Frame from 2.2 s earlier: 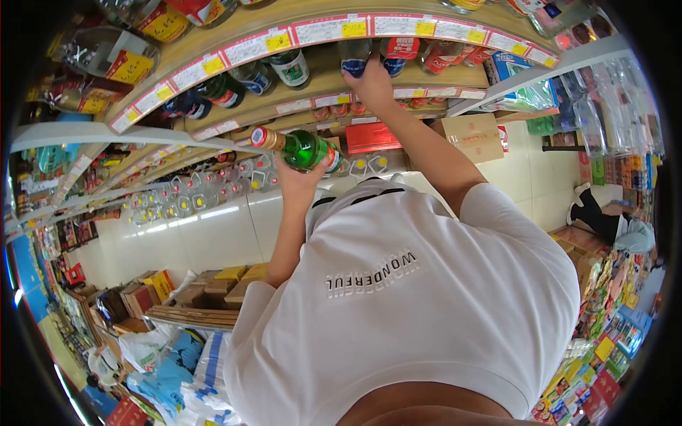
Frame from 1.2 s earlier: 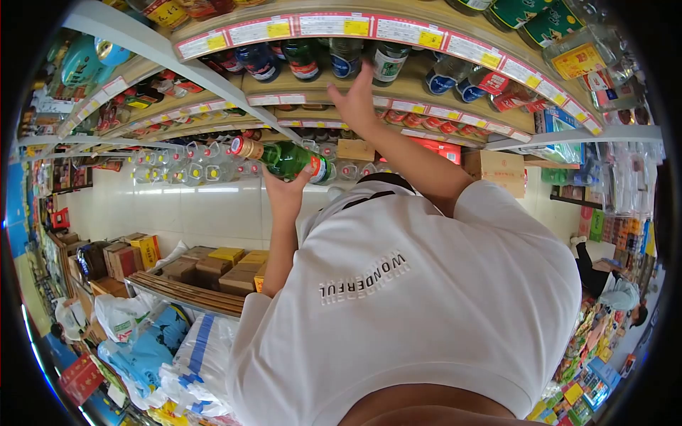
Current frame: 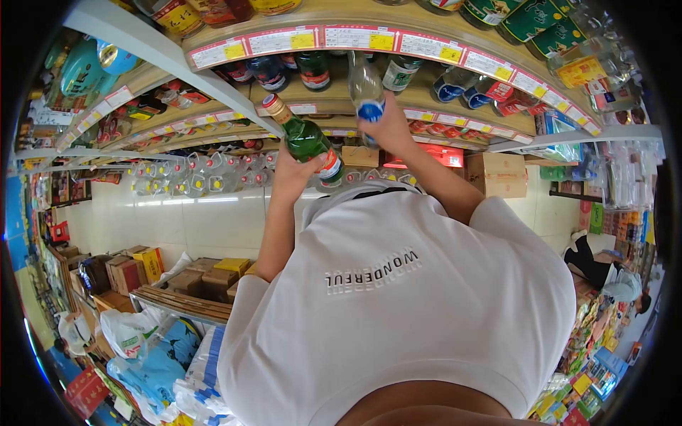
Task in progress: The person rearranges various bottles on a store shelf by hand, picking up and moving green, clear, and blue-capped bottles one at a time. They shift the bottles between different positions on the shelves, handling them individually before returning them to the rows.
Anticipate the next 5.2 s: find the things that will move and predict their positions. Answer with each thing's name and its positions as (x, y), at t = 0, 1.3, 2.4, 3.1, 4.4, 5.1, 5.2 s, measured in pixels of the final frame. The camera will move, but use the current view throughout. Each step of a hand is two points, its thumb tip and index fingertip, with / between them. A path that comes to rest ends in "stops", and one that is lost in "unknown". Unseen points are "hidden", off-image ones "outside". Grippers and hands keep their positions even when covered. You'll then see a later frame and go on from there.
green glass bottle with red label and gold cap: (306, 141) (366, 71) (357, 72) (354, 69) stops
clear bottle with blue cap and blue label: (367, 94) (458, 162) (469, 166) (479, 159) (490, 167) (452, 158) (443, 154)
clear bottle with green and white label: (401, 71) (401, 71) (401, 71) (401, 71) (412, 79) (393, 142) (385, 143)
left hand: (323, 154)/(309, 135) (377, 76)/(358, 52) (370, 81)/(342, 76) (366, 82)/(336, 78) (432, 82)/(400, 65) (414, 159)/(389, 141) (403, 160)/(380, 143)
right hand: (358, 122)/(378, 93) (452, 189)/(462, 164) (464, 193)/(471, 167) (472, 188)/(480, 162) (484, 192)/(493, 169) (445, 187)/(453, 163) (434, 184)/(444, 161)

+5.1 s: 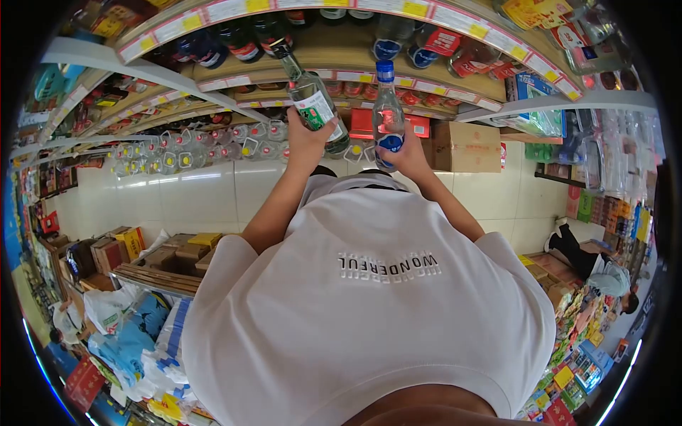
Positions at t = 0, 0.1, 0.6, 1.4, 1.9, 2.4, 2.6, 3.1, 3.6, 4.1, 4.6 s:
clear bottle with blue cap and blue label: (388, 119) (376, 115) (343, 113) (406, 154) (429, 143) (427, 140) (425, 142) (429, 143) (435, 146) (443, 142) (457, 142)
clear bottle with green and white label: (313, 104) (304, 106) (277, 106) (334, 30) (325, 23) (324, 27) (327, 27) (331, 27) (323, 28) (329, 33) (329, 33)
left hand: (336, 120)/(310, 103) (323, 122)/(301, 106) (290, 127)/(270, 106) (350, 44)/(322, 20) (344, 33)/(310, 10) (347, 37)/(309, 16) (350, 36)/(310, 18) (356, 37)/(317, 18) (347, 38)/(311, 19) (357, 55)/(315, 31) (442, 100)/(436, 72)
right hand: (377, 150)/(390, 125) (364, 147)/(379, 123) (324, 143)/(347, 119) (380, 173)/(405, 162) (405, 164)/(427, 153) (403, 160)/(423, 148) (401, 162)/(420, 150) (407, 163)/(426, 150) (412, 164)/(432, 155) (423, 163)/(442, 150) (437, 162)/(454, 150)

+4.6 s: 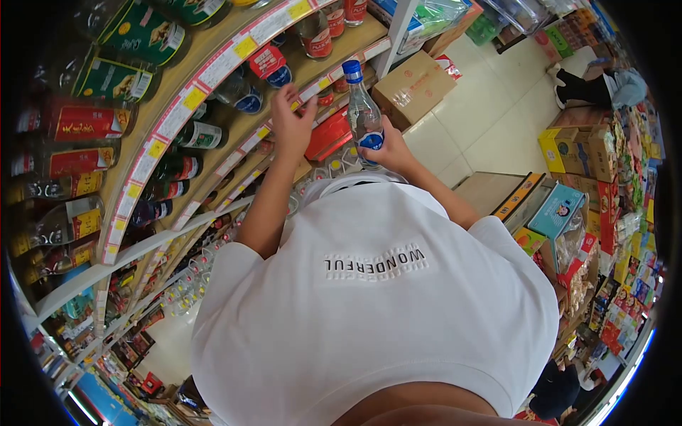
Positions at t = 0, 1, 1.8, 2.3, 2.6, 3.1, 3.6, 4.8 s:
clear bottle with blue cap and blue label: (364, 116) (377, 90) (341, 106) (360, 102) (348, 84) (296, 61) (283, 60) (281, 65)
clear bottle with blue label: (240, 94) (238, 97) (226, 107) stops
clear blue-label bottle with red tag: (273, 68) (273, 68) (273, 68) (272, 70) (261, 73) (258, 82) stops
left hand: (316, 100)/(289, 84) (262, 92)/(225, 100) (248, 100)/(215, 108) (299, 67)/(254, 71) (282, 68)/(245, 77) (282, 80)/(242, 83) (281, 99)/(248, 103) (272, 84)/(246, 94)
right hand: (360, 150)/(371, 122) (377, 122)/(380, 95) (341, 138)/(346, 108) (358, 133)/(366, 104) (351, 118)/(360, 87) (297, 90)/(307, 55) (278, 78)/(285, 46) (275, 77)/(277, 42)

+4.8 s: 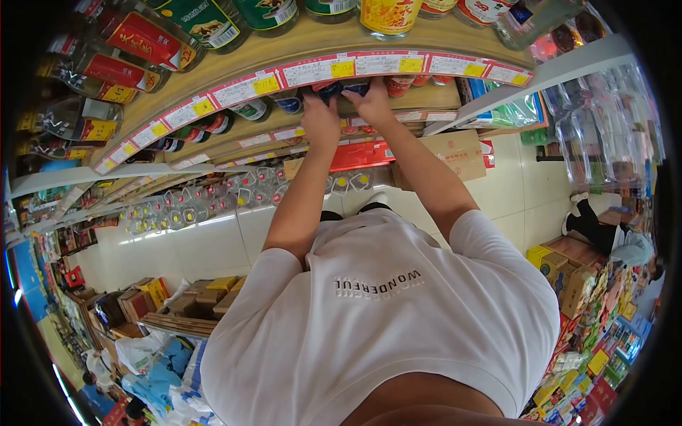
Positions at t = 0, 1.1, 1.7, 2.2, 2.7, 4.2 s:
left hand: (337, 96)/(309, 91) (338, 98)/(304, 90) (338, 116)/(315, 99) (406, 110)/(378, 89) (414, 90)/(381, 74) (401, 94)/(377, 79)
right hand: (344, 93)/(365, 62) (347, 94)/(374, 70) (384, 111)/(399, 99) (419, 85)/(437, 79) (416, 79)/(436, 70) (412, 87)/(437, 79)

